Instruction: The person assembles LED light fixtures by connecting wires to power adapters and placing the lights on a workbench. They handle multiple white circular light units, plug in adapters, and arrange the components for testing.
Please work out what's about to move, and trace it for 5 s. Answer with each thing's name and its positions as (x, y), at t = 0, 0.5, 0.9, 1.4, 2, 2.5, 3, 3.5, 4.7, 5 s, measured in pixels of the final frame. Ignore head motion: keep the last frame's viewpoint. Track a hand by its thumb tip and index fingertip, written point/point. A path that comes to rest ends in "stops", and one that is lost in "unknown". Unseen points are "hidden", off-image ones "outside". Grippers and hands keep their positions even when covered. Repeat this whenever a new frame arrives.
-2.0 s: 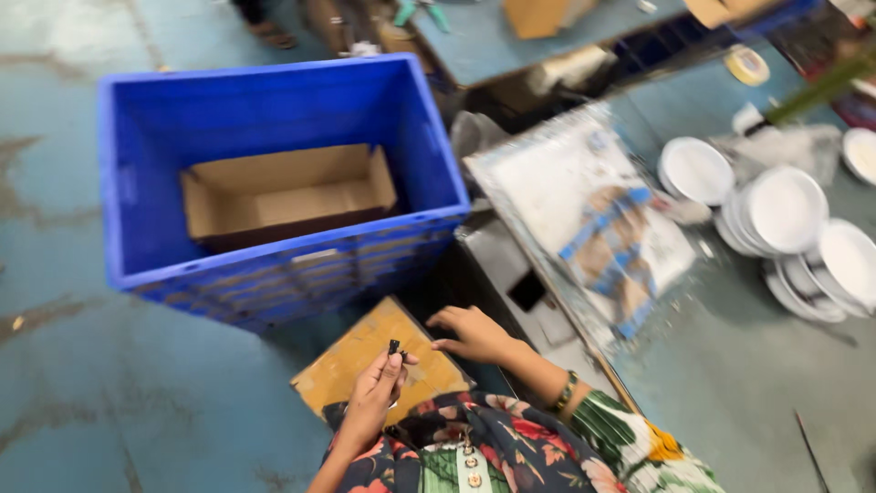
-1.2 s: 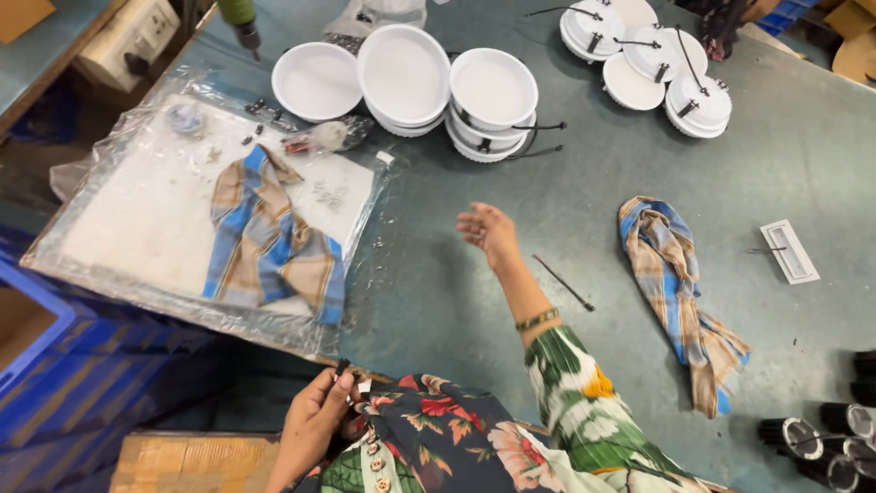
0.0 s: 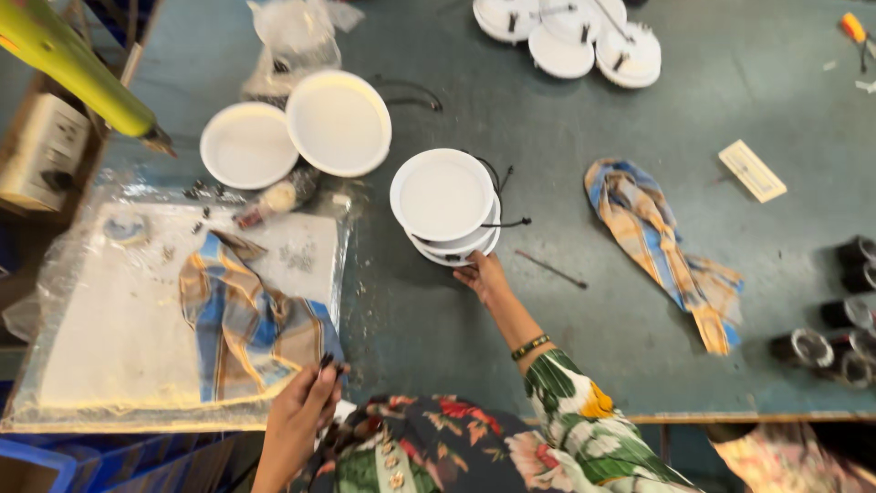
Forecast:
white round LED light: (441, 193) (443, 253) stops
white round LED light: (449, 245) (446, 308) stops
white round LED light: (452, 259) (439, 327) stops
white power adapter with black cable: hidden (365, 407) (372, 414) (309, 409) (320, 402) (324, 396) (325, 397) (329, 391) (362, 405) (363, 408)
left hand: (327, 375)/(344, 373) (367, 358)/(383, 363) (386, 377)/(391, 371) (396, 361)/(388, 349) (406, 353)/(398, 342) (406, 353)/(400, 342) (407, 347)/(406, 336) (420, 339)/(416, 330) (307, 416)/(317, 405) (301, 420)/(312, 409)
right hand: (469, 253)/(469, 249) (478, 333)/(484, 321) (466, 327)/(466, 299) (433, 328)/(425, 324) (424, 344)/(418, 337) (424, 342)/(417, 335) (427, 341)/(423, 332) (436, 335)/(437, 328) (302, 236)/(312, 215) (284, 240)/(302, 223)

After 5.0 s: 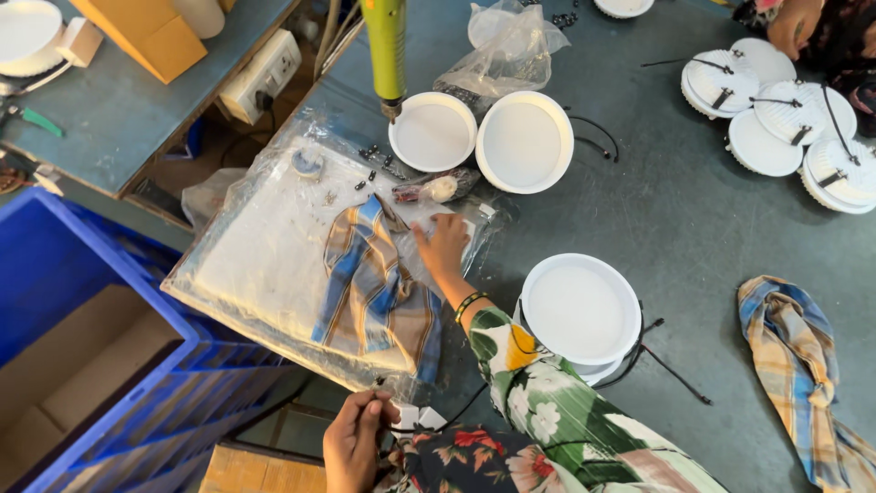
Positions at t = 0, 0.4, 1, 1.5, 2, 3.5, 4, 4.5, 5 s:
white round LED light: (580, 308) (580, 308) (580, 308) (580, 308) (580, 308) (580, 308) (580, 308) (580, 308) (564, 303)
white power adapter with black cable: (431, 419) (425, 422) (409, 425) (408, 418) (402, 439) hidden (403, 403) (395, 402) (382, 402)
white power adapter with black cable: (404, 418) (399, 419) (385, 423) (384, 416) (377, 435) hidden (382, 400) (373, 368) (141, 356)
left hand: (374, 403)/(385, 396) (352, 404)/(360, 401) (332, 394)/(343, 395) (345, 372)/(356, 379) (319, 389)/(333, 401) unknown
right hand: (412, 225)/(433, 216) (403, 238)/(415, 237) (407, 241)/(409, 230) (417, 241)/(420, 237) (405, 244)/(422, 251) (706, 58)/(676, 73) (793, 30)/(732, 30) (540, 327)/(558, 303) (556, 350)/(580, 337)

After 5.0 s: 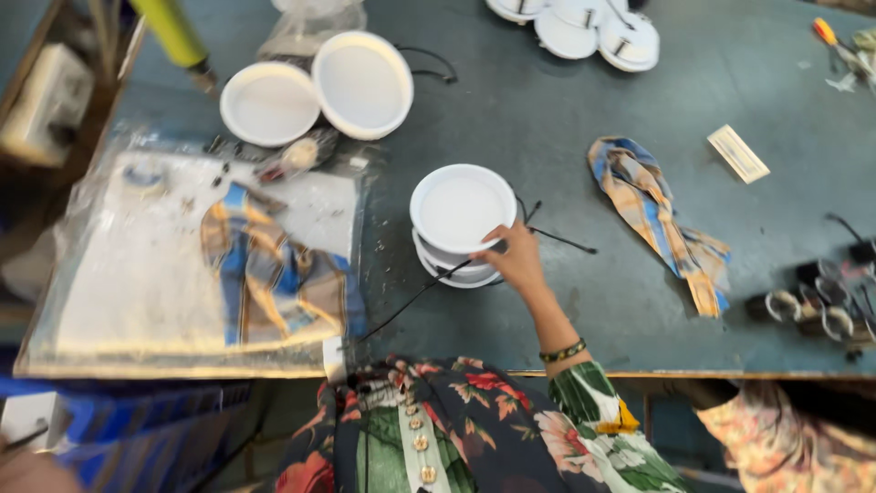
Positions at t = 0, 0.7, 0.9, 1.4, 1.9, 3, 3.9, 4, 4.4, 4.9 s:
white round LED light: (463, 208) (259, 255) (267, 273) stops
white power adapter with black cable: (334, 359) (318, 414) (305, 386) (309, 383) stops
white power adapter with black cable: (30, 418) (262, 489) (296, 462) hidden hidden hidden hidden hidden hidden hidden
left hand: outside outside/(132, 492) (200, 481)/(193, 444) (349, 355)/(356, 334) (283, 325)/(285, 304) (378, 334)/(388, 321) (405, 319)/(404, 305) (403, 318)/(402, 304) (411, 323)/(404, 309) (415, 323)/(410, 312)
right hand: (475, 256)/(490, 237) (300, 279)/(306, 259) (320, 298)/(318, 275) (473, 282)/(478, 273) (439, 273)/(455, 262) (446, 319)/(435, 295) (450, 284)/(434, 274) (445, 280)/(431, 269) (438, 306)/(428, 299) (432, 317)/(425, 304)

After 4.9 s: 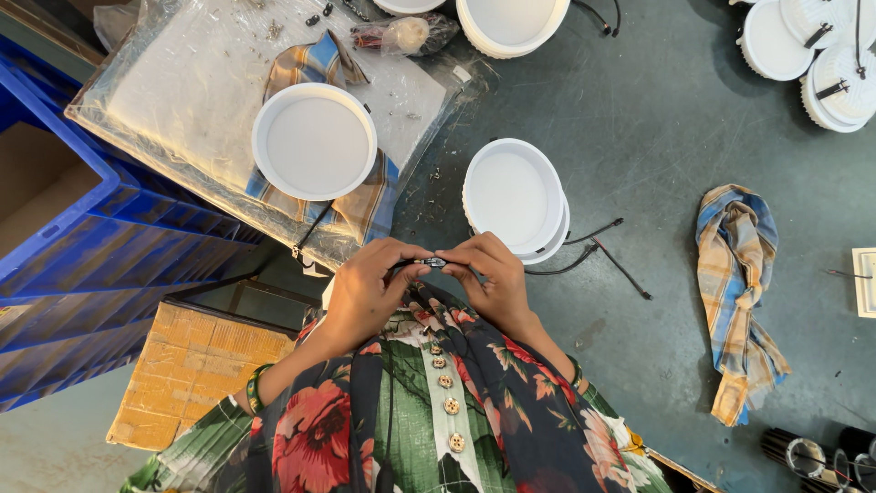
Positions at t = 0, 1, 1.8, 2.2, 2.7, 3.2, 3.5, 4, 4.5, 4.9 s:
white round LED light: (313, 141) (313, 141) (313, 141) (313, 141) (313, 141) (317, 168) (319, 183) hidden hidden hidden
white round LED light: (513, 194) (513, 194) (422, 149) (304, 131) (308, 127) (332, 126) (340, 121) (350, 172) (352, 358) outside
white power adapter with black cable: (312, 263) (312, 263) (312, 263) (312, 263) (312, 263) (312, 263) (286, 260) (243, 296) hidden hidden
white power adapter with black cable: hidden hidden (368, 279) (328, 294) hidden hidden hidden hidden hidden hidden
left hand: (425, 266)/(426, 252) (441, 253)/(443, 236) (370, 165)/(361, 157) (269, 162)/(259, 164) (285, 156)/(255, 158) (253, 112)/(283, 133) (276, 105)/(289, 124) (254, 176)/(271, 145) (278, 403)/(275, 365) outside
right hand: (445, 268)/(444, 252) (461, 264)/(462, 254) (449, 282)/(457, 267) (407, 259)/(402, 245) (432, 291)/(433, 282) (416, 172)/(410, 171) (370, 120)/(374, 124) (411, 181)/(403, 151) (405, 323)/(392, 295) (281, 476)/(249, 437)

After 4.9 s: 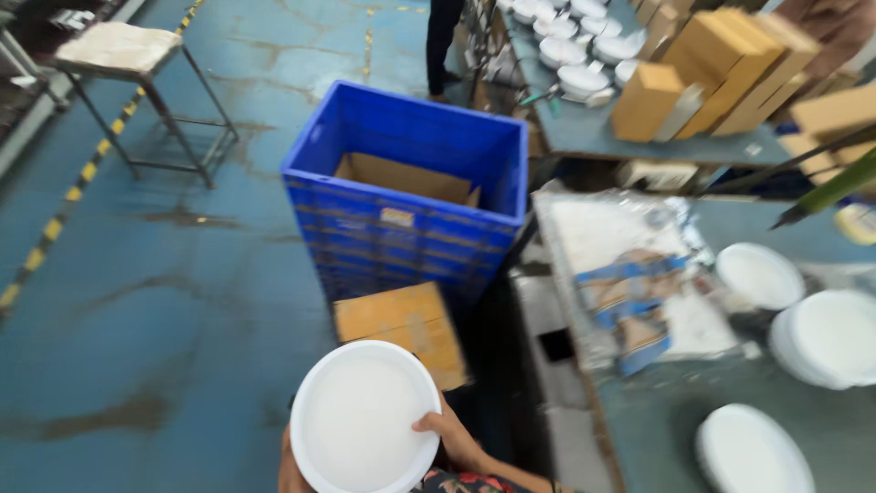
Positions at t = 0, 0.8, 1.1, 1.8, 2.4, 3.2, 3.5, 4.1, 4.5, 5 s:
white round LED light: (365, 418) (191, 303) (162, 182) (217, 62) outside outside outside outside outside outside
right hand: (420, 426)/(414, 388) (245, 328)/(258, 300) (219, 204)/(234, 190) (239, 85)/(266, 90) outside outside outside outside outside outside

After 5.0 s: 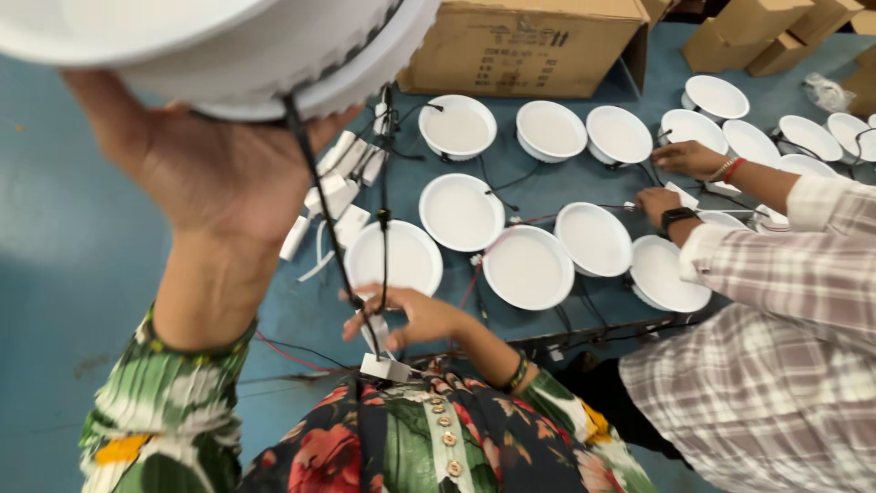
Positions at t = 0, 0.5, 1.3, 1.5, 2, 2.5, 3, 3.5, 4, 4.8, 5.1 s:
white round LED light: (335, 88) (392, 152) (406, 168) (396, 162) stops
white round LED light: (192, 30) (286, 26) (398, 128) (372, 120) stops
white power adapter with black cable: (379, 367) (454, 309) (483, 296) (478, 292) (461, 276) (451, 281) stops
white power adapter with black cable: (396, 371) (479, 296) (500, 285) (497, 282) (477, 271) (475, 274) stops
white labelled power adapter: (294, 238) (294, 238) (294, 238) (294, 238) (294, 238) (294, 238) (280, 239) (295, 265) (290, 268) hidden hidden
white labelled power adapter: (350, 225) (350, 225) (350, 225) (350, 225) (350, 225) (350, 225) (350, 225) (338, 237) (337, 294) (363, 329) (364, 329)
bunch of white power adapters: (342, 167) (342, 167) (342, 167) (309, 150) (306, 141) (303, 153) (303, 153) (303, 153) (300, 154) (310, 148) (314, 160)
left hand: (93, 104)/(219, 5) (222, 66)/(291, 45) (368, 147)/(379, 148) (335, 142)/(340, 141) (325, 169)/(276, 135) (288, 240)/(253, 217) (281, 291)/(278, 299) (276, 316)/(267, 313) (302, 196)/(292, 186) (325, 165)/(290, 160) (315, 168)/(292, 172)
right hand: (385, 349)/(347, 291) (484, 233)/(469, 245) (484, 224)/(474, 238) (477, 220)/(469, 233) (448, 205)/(443, 219) (442, 234)/(489, 200) (338, 271)/(326, 260) (315, 189)/(321, 184) (352, 253)/(338, 256) (383, 294)/(371, 302) (378, 292)/(367, 300)

